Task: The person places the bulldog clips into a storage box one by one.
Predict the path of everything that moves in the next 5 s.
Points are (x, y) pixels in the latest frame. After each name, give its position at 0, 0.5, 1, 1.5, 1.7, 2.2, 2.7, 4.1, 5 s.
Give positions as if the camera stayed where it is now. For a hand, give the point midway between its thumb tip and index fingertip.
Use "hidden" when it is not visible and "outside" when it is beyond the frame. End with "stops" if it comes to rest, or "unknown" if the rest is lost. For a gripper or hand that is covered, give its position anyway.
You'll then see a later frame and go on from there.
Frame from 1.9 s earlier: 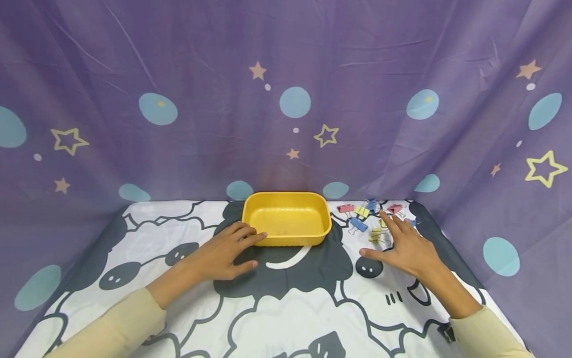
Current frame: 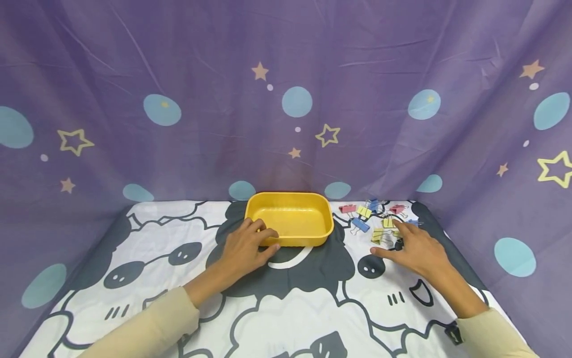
right hand: (377, 234) (380, 233) (384, 234) (391, 237) (394, 237) (400, 241) (403, 241) (411, 242) (410, 243)

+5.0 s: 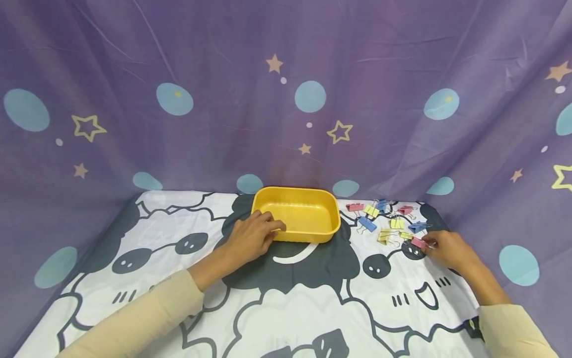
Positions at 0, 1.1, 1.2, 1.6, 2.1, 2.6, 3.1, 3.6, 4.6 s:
pink bulldog clip: (419, 243) (417, 242) (417, 241) (418, 241) (418, 238) (413, 235) (409, 231) (404, 227) (384, 215)
right hand: (418, 246) (415, 246) (416, 246) (418, 243) (418, 239) (411, 235) (407, 232) (402, 228) (382, 217)

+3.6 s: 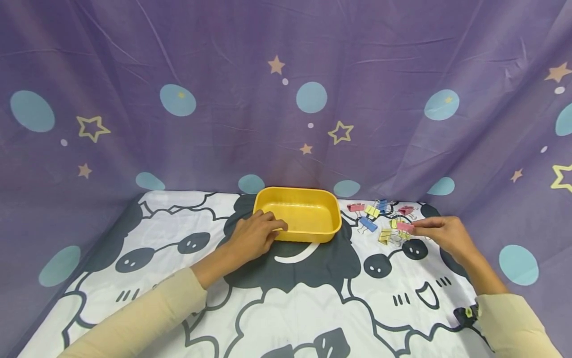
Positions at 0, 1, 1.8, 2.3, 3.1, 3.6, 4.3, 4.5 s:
pink bulldog clip: (405, 227) (385, 215) (366, 208) (352, 203) (332, 194) (320, 191) (312, 192) (310, 191)
right hand: (403, 228) (383, 217) (364, 210) (352, 205) (330, 195) (320, 192) (311, 193) (309, 193)

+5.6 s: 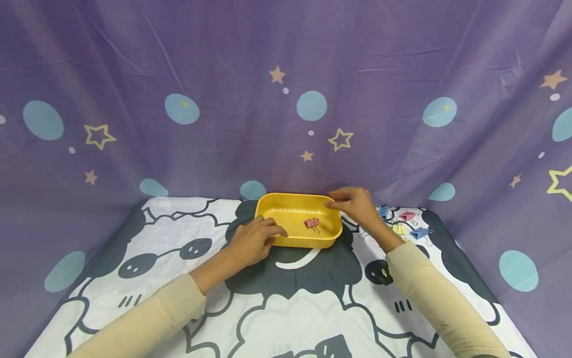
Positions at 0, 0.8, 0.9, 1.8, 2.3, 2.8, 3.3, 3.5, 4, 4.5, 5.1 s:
right hand: (321, 200) (343, 207) (345, 208) (371, 217) (382, 222) (396, 227) (405, 235) (405, 240) stops

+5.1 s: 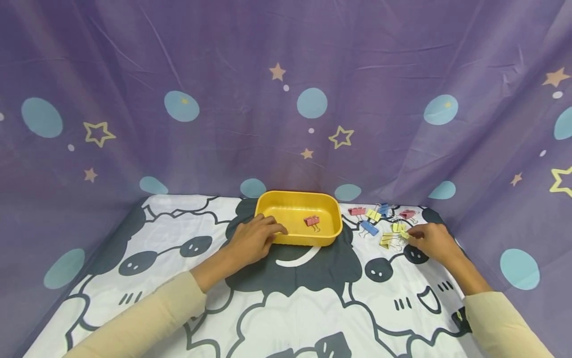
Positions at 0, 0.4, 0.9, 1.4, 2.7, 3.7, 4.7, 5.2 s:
yellow bulldog clip: (404, 234) (402, 224) (398, 217) (391, 212) (359, 208) (333, 209) (319, 220) (317, 222)
right hand: (402, 238) (399, 229) (395, 218) (388, 215) (355, 210) (330, 211) (316, 221) (313, 224)

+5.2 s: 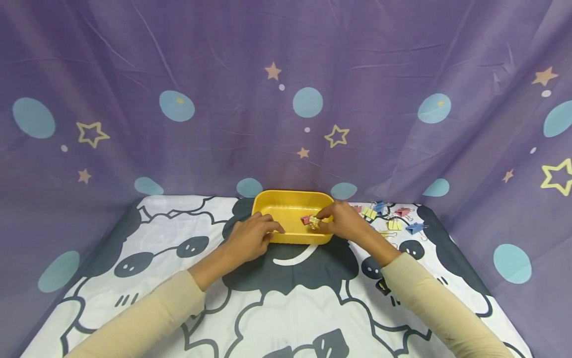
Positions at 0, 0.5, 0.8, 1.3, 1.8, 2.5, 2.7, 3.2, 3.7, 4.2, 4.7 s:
right hand: (310, 222) (308, 222) (312, 220) (319, 218) (325, 217) (337, 215) (342, 216) (360, 219) (368, 231) (370, 236) (379, 246)

